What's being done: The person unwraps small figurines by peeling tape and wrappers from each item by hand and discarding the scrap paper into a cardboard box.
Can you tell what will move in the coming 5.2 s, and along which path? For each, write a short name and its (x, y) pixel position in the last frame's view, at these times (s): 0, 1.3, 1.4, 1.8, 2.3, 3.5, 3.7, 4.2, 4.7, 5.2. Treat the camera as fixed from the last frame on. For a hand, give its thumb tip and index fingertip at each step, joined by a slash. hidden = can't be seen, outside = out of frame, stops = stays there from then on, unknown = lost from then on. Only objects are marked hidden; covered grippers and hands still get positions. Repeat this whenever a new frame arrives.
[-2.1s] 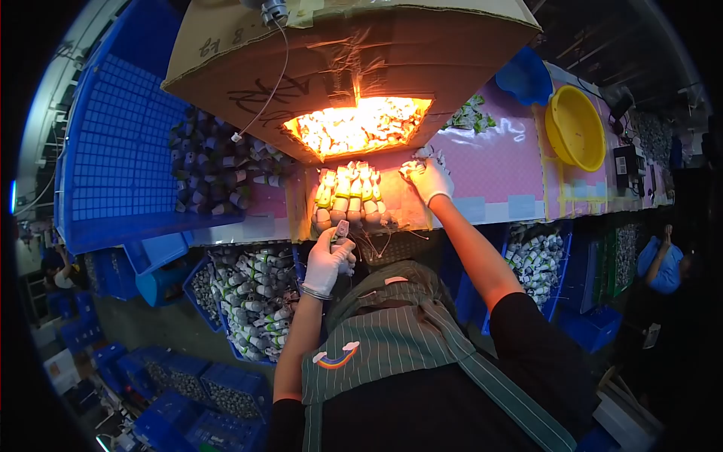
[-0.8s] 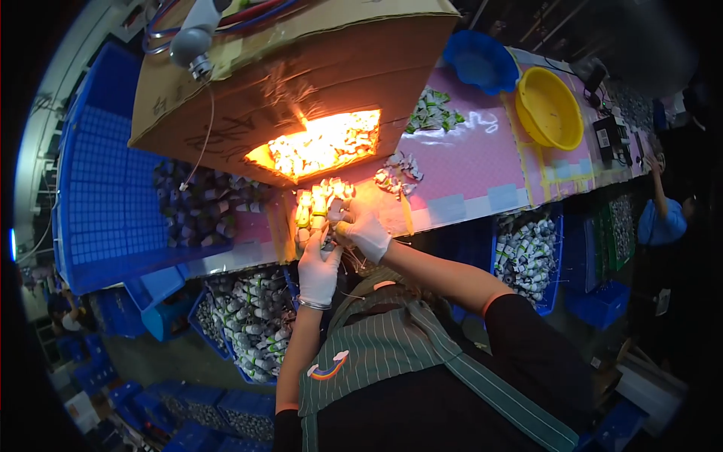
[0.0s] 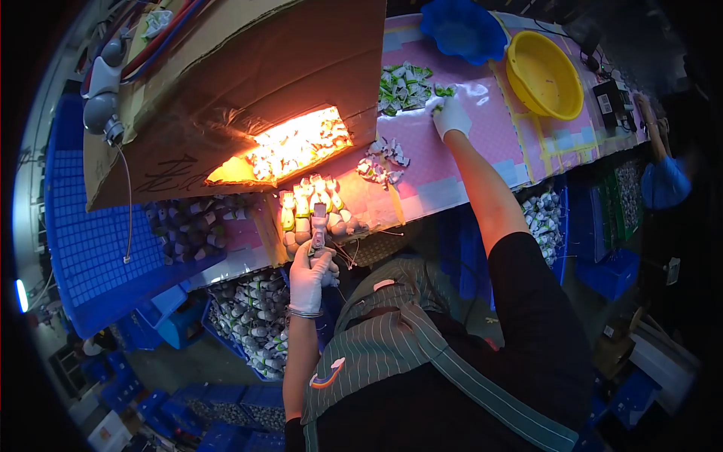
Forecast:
grey and white figurine piece with wire: (319, 240) (290, 243) (287, 246) (288, 258) (299, 262) (280, 221) (276, 222) (272, 235) hidden hidden
grey and white figurine piece with wire: hidden hidden hidden hidden hidden hidden hidden (252, 216) (267, 257) (277, 261)
small white and grey plastic part: (320, 214) (288, 212) (283, 216) (289, 222) (308, 238) hidden hidden hidden hidden hidden
small green and white plastic cover: (435, 105) (315, 237) (310, 238) (298, 248) hidden hidden hidden hidden hidden hidden
left hand: (328, 253)/(325, 245) (306, 250)/(294, 236) (304, 255)/(294, 240) (308, 260)/(285, 243) (313, 269)/(303, 259) (292, 218)/(280, 209) (285, 216)/(273, 209) (250, 209)/(249, 211) (267, 268)/(263, 252) (277, 268)/(279, 255)
right hand: (435, 111)/(445, 105) (319, 245)/(314, 232) (315, 246)/(309, 233) (295, 258)/(289, 237) (294, 256)/(299, 251) (330, 223)/(327, 210) (333, 222)/(332, 212) (330, 226)/(329, 218) (279, 234)/(280, 230) (283, 232)/(284, 235)

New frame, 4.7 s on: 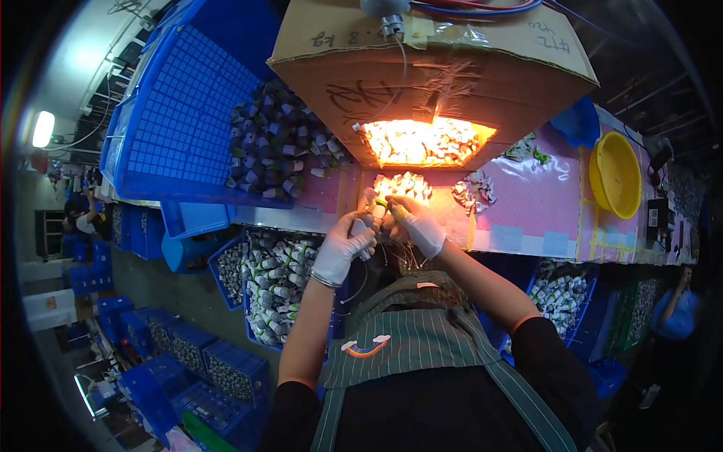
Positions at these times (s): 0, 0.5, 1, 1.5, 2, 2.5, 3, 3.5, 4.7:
grey and white figurine piece with wire: (369, 220) (382, 227) (387, 222) (384, 222) (388, 227) (400, 233) (409, 230) (412, 232) (418, 223)
small white and grey plastic part: hidden hidden hidden hidden hidden hidden (457, 209) (428, 211) (424, 201)
left hand: (371, 229)/(368, 215) (384, 233)/(384, 224) (391, 236)/(382, 216) (385, 234)/(377, 217) (399, 235)/(391, 225) (407, 242)/(403, 234) (415, 239)/(413, 235) (417, 240)/(415, 238) (423, 237)/(418, 234)
right hand: (391, 206)/(387, 204) (400, 205)/(397, 209) (396, 211)/(391, 213) (397, 217)/(396, 221) (397, 217)/(396, 211) (455, 212)/(454, 204) (452, 214)/(452, 211) (426, 219)/(422, 210) (516, 159)/(513, 156)

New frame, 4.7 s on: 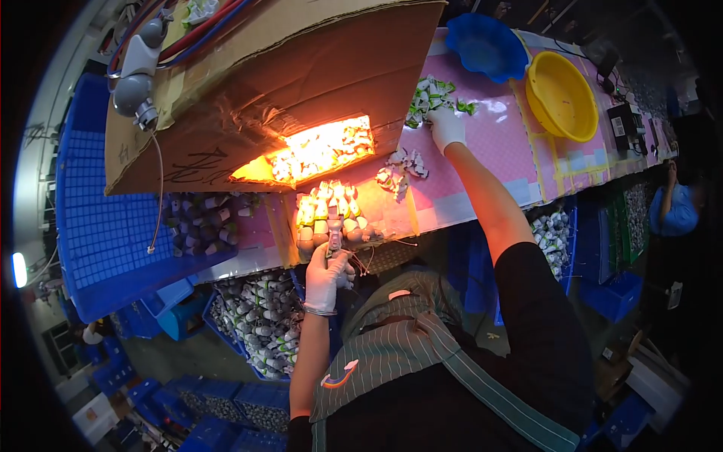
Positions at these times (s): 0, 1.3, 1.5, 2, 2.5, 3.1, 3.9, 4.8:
grey and white figurine piece with wire: (334, 241) (325, 260) (321, 265) (322, 287) (295, 221) (293, 235) stops
small white and grey plastic part: (334, 215) (330, 238) (329, 256) hidden hidden hidden hidden hidden
small green and white plastic cover: (434, 113) (325, 261) hidden hidden hidden hidden hidden hidden
left hand: (345, 253)/(342, 249) (335, 269)/(326, 258) (324, 274)/(311, 264) (315, 278)/(331, 279) (287, 224)/(282, 223) (238, 176)/(236, 177) (268, 182)/(253, 175) (256, 227)/(245, 223)
right hand: (435, 122)/(431, 119) (316, 268)/(319, 253) (325, 224)/(331, 260) (327, 268)/(319, 269) (355, 235)/(350, 222) (362, 232)/(359, 223) (349, 246)/(345, 241) (336, 250)/(331, 242)

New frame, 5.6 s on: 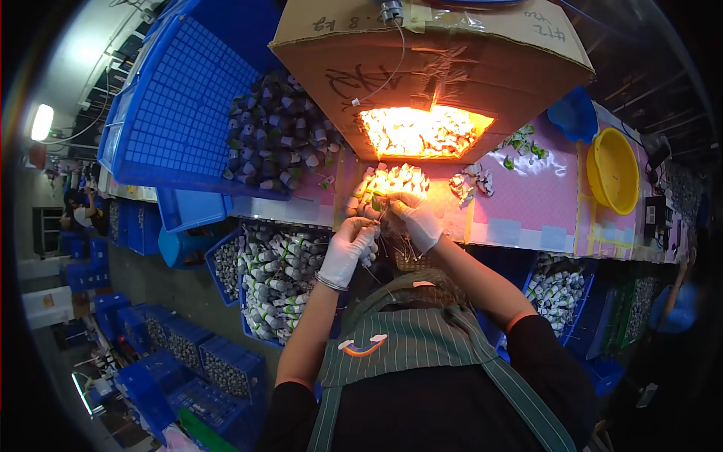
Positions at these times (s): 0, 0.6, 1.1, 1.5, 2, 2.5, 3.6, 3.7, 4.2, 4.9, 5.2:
grey and white figurine piece with wire: (374, 224) (384, 226) (392, 218) (395, 217) (413, 222) (417, 213) (437, 203) (439, 205) (440, 200) (408, 201) (399, 204)
small white and grey plastic part: hidden hidden hidden hidden (463, 181) (460, 181) (446, 184) (447, 185) (446, 180) (416, 174) (406, 176)
small green and white plastic cover: hidden hidden (510, 162) (510, 162) (510, 162) (510, 162) (510, 162) (510, 162) (517, 156) (420, 207) (406, 205)
left hand: (374, 232)/(370, 225) (390, 242)/(384, 230) (390, 231)/(383, 211) (401, 233)/(393, 220) (410, 239)/(406, 223) (412, 225)/(409, 220) (432, 219)/(422, 208) (433, 223)/(425, 215) (430, 219)/(427, 216) (410, 217)/(402, 204) (403, 223)/(392, 205)
right hand: (392, 200)/(383, 200) (392, 217)/(387, 214) (397, 218)/(391, 220) (404, 211)/(401, 202) (419, 222)/(419, 217) (460, 192)/(467, 191) (432, 193)/(433, 188) (440, 190)/(438, 185) (510, 159)/(514, 160) (416, 212)/(416, 202) (406, 208)/(404, 201)

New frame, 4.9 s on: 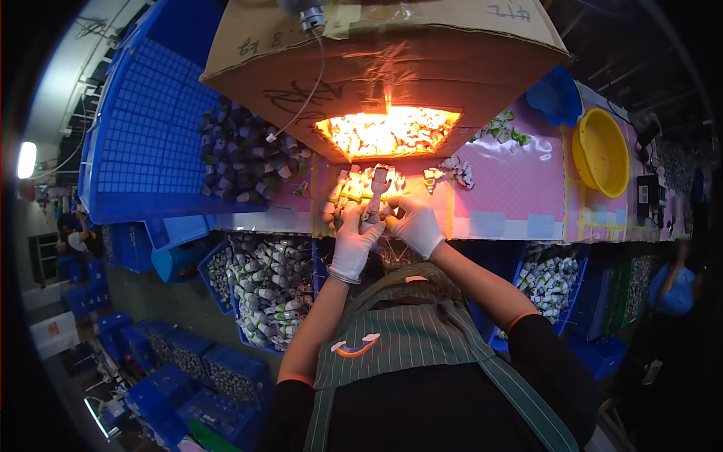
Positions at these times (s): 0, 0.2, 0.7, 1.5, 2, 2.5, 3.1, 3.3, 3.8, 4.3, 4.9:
grey and white figurine piece with wire: (372, 211) (361, 216) (360, 228) (345, 246) (329, 190) (324, 204) hidden hidden hidden hidden hidden
grey and white figurine piece with wire: hidden hidden hidden hidden hidden (280, 161) (337, 219) (342, 225) (348, 221) stops
small white and grey plastic part: (381, 180) (370, 183) (375, 201) hidden hidden hidden hidden hidden hidden hidden hidden
small green and white plastic cover: (391, 211) (374, 212) hidden hidden hidden hidden hidden hidden hidden hidden hidden
left hand: (381, 223)/(373, 209) (374, 230)/(362, 211) (376, 239)/(368, 222) (352, 238)/(362, 242) (341, 189)/(331, 180) (287, 159)/(272, 164) (320, 214)/(332, 204) (336, 231)/(345, 224) (352, 233)/(337, 214) (353, 234)/(339, 216) (354, 232)/(344, 216)
right hand: (387, 217)/(387, 206) (374, 216)/(372, 207) (361, 225)/(364, 218) (372, 229)/(359, 226) (391, 216)/(391, 201) (388, 216)/(388, 205) (355, 184)/(345, 192) (351, 194)/(349, 205) (358, 208)/(356, 212) (357, 206)/(355, 209) (362, 219)/(358, 229)

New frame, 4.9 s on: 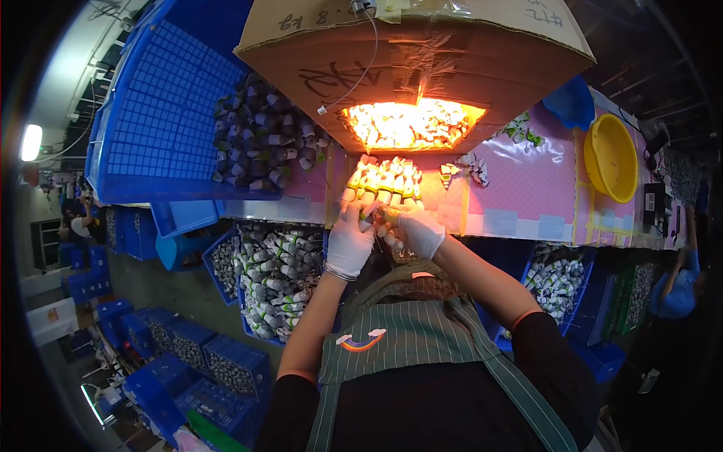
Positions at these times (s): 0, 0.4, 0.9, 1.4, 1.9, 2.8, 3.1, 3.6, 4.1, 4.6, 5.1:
grey and white figurine piece with wire: (369, 211) (373, 211) (378, 218) (392, 224) (389, 218) (400, 217) (404, 214) (409, 208) (410, 204) (399, 198) (373, 211)
small white and grey plastic part: (447, 174) (447, 174) (447, 174) (447, 174) (438, 170) (419, 202) (421, 194) (420, 183) (418, 179) (407, 168) (378, 181)
small green and white plastic cover: hidden hidden hidden hidden hidden hidden hidden hidden (501, 128) (414, 198) (385, 203)
left hand: (373, 222)/(364, 206) (374, 224)/(368, 206) (391, 232)/(379, 220) (400, 237)/(393, 220) (398, 224)/(395, 223) (412, 226)/(406, 214) (411, 223)/(400, 202) (422, 218)/(414, 214) (419, 216)/(412, 210) (412, 203)/(404, 195) (386, 224)/(375, 206)
right hand: (382, 210)/(378, 220) (384, 210)/(377, 217) (390, 212)/(390, 207) (402, 218)/(397, 212) (439, 174)/(444, 175) (413, 209)/(409, 201) (415, 207)/(415, 194) (466, 170)/(463, 168) (494, 134)/(495, 131) (414, 196)/(414, 193) (392, 214)/(394, 202)

